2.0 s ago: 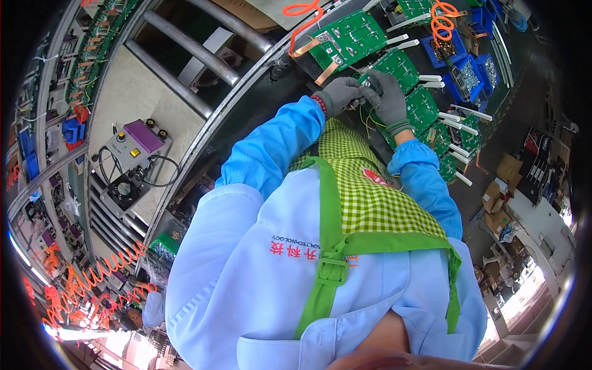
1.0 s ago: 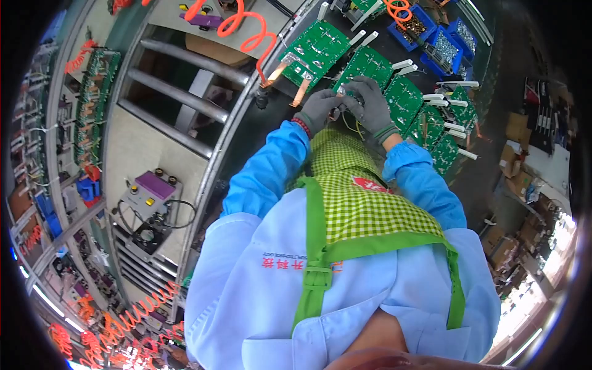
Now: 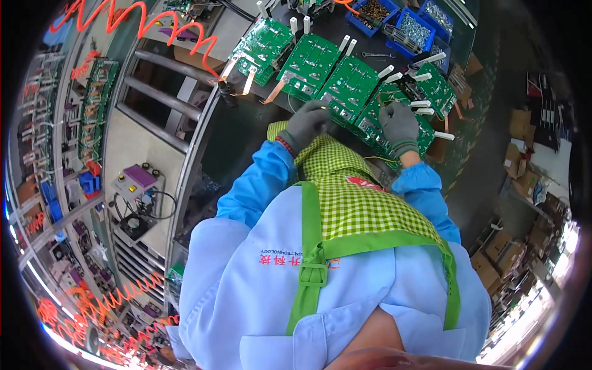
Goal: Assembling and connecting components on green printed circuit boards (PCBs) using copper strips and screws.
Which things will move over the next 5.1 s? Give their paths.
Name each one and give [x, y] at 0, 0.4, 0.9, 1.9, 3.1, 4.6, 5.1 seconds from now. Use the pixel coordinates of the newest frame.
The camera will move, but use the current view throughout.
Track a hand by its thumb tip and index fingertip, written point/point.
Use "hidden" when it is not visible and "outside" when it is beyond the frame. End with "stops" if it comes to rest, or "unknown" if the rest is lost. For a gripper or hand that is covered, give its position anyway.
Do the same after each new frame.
bent copper strip: [381, 102] [350, 109] [322, 104] hidden [299, 121] [309, 111] [311, 111]
left hand: [323, 116]/[325, 112] [308, 97]/[311, 99] [310, 97]/[314, 97] [314, 96]/[315, 103] [294, 106]/[297, 109] [310, 93]/[313, 98] [311, 93]/[315, 97]
right hand: [383, 113]/[391, 113] [365, 128]/[369, 125] [341, 120]/[340, 114] [362, 72]/[365, 56] [437, 54]/[437, 52] [318, 96]/[312, 90] [319, 95]/[316, 92]

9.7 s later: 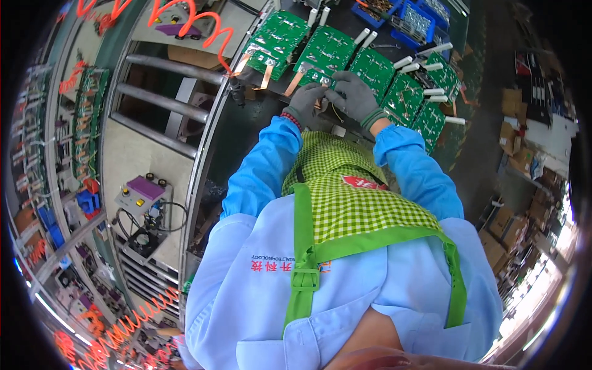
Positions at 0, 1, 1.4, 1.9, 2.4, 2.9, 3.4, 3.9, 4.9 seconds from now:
bent copper strip: hidden [395, 112] [374, 115] [348, 106] [347, 108] [353, 110] [359, 112] [358, 107] [331, 114]
left hand: [323, 87]/[328, 89] [335, 97]/[340, 100] [340, 94]/[344, 96] [336, 98]/[343, 99] [349, 99]/[351, 104] [349, 103]/[350, 107] [342, 102]/[347, 106] [351, 99]/[352, 103] [334, 105]/[333, 112]
right hand: [332, 95]/[338, 91] [407, 120]/[409, 116] [384, 127]/[386, 122] [358, 122]/[356, 112] [353, 125]/[354, 114] [351, 96]/[350, 89] [382, 108]/[380, 106] [373, 114]/[374, 114] [451, 51]/[450, 46]

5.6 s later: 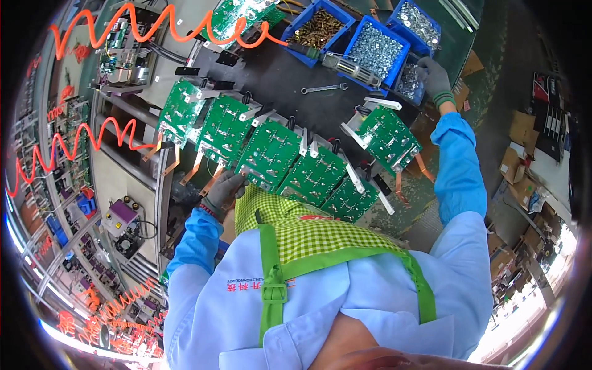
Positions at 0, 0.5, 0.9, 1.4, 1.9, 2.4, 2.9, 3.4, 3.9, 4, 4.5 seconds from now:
bent copper strip: hidden hidden [243, 177] [238, 187] [237, 195] stops
left hand: [239, 175]/[243, 177] [241, 174]/[245, 177] [246, 168]/[250, 172] [248, 168]/[253, 174] [252, 164]/[256, 168] [255, 165]/[259, 165] [257, 163]/[261, 163] [258, 162]/[261, 164] [259, 163]/[262, 164] [258, 164]/[262, 165] [258, 169]/[264, 167]
right hand: [414, 71]/[415, 67] [379, 63]/[371, 58] [381, 60]/[374, 56] [410, 36]/[414, 33] [253, 174]/[252, 165] [256, 171]/[254, 165] [255, 163]/[255, 157] [254, 163]/[255, 158] [255, 166]/[254, 161] [256, 164]/[256, 157] [255, 160]/[264, 154]

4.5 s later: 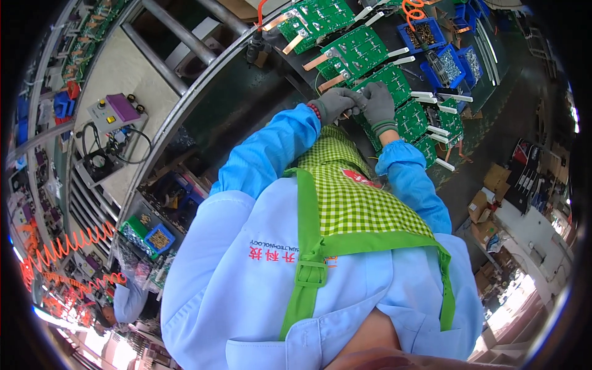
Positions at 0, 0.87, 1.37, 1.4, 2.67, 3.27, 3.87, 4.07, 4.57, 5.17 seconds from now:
bent copper strip: hidden hidden hidden hidden hidden [401, 127] [398, 125] [388, 121] [385, 115] [362, 127]
bunch of copper strips: hidden hidden [458, 31] [456, 30] hidden [410, 139] [418, 152] stops
left hand: [355, 104]/[361, 105] [348, 104]/[350, 106] [317, 126]/[317, 118] [308, 129]/[307, 123] [328, 146]/[330, 140] [355, 119]/[356, 121] [362, 115]/[363, 115] [362, 113]/[364, 113] [365, 110]/[365, 113] [372, 124]/[369, 119]
right hand: [356, 95]/[366, 94] [378, 108]/[379, 102] [457, 44]/[458, 28] [454, 42]/[455, 26] [485, 43]/[485, 36] [412, 154]/[410, 145] [407, 138]/[410, 134] [398, 135]/[400, 131] [384, 126]/[391, 124] [365, 144]/[366, 138]

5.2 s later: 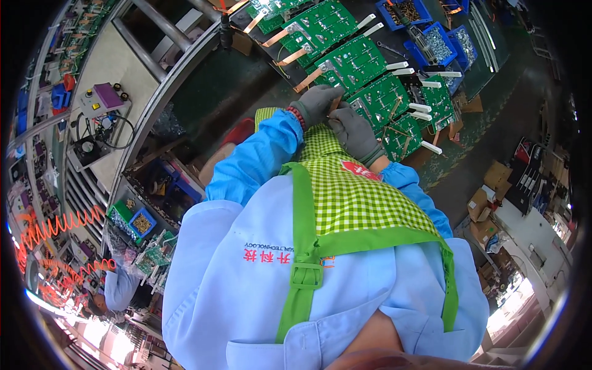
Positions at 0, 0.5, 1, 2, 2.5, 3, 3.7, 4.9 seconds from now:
bent copper strip: [334, 105] [340, 100] [333, 100] [317, 106] hidden hidden hidden [331, 104]
left hand: [345, 101]/[343, 97] [339, 100]/[341, 99] [335, 106]/[340, 97] [331, 94]/[327, 100] [328, 96]/[326, 101] [327, 98]/[325, 103] [331, 99]/[327, 102] [341, 96]/[340, 95]
right hand: [334, 121]/[335, 115] [336, 118]/[337, 112] [331, 118]/[335, 112] [469, 76]/[469, 72] [437, 81]/[438, 78] [446, 61]/[447, 59] [458, 46]/[459, 44] [344, 87]/[345, 81]

